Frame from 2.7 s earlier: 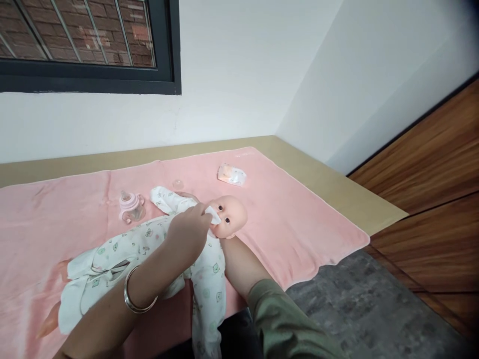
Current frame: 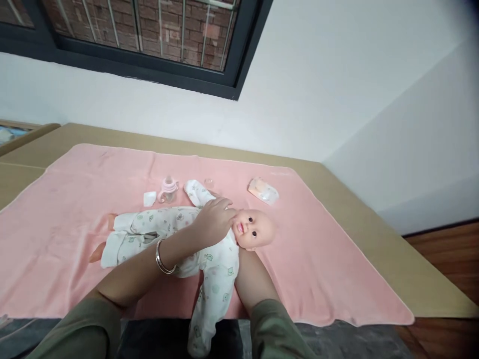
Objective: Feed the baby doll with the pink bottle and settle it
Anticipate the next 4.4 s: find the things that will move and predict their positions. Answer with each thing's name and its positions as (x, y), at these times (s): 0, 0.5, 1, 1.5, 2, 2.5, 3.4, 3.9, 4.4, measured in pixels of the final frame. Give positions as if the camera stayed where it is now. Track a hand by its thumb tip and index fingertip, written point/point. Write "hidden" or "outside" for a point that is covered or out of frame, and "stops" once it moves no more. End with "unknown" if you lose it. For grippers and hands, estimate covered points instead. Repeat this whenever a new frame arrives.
baby doll in white patterned onesie: (191, 239) (189, 239) (182, 236) (184, 236) stops
left hand: (233, 217)/(237, 219) (222, 213)/(228, 216) (222, 212)/(227, 216) (223, 222)/(233, 221) (178, 261)/(180, 233) (131, 297)/(133, 277) (133, 291)/(134, 278) (130, 301)/(136, 284) (128, 309)/(134, 291)

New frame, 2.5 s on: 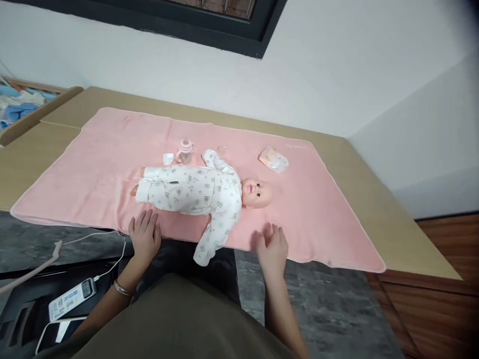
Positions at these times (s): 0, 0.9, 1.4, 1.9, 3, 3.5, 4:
left hand: (158, 225)/(159, 213) (158, 223)/(159, 216) (157, 228)/(160, 219) (156, 233)/(159, 223) (155, 234)/(158, 224) stops
right hand: (261, 233)/(272, 224) (256, 242)/(259, 232) (286, 249)/(288, 238) (295, 252)/(297, 242) (289, 254)/(295, 244) (291, 250)/(292, 244) unknown

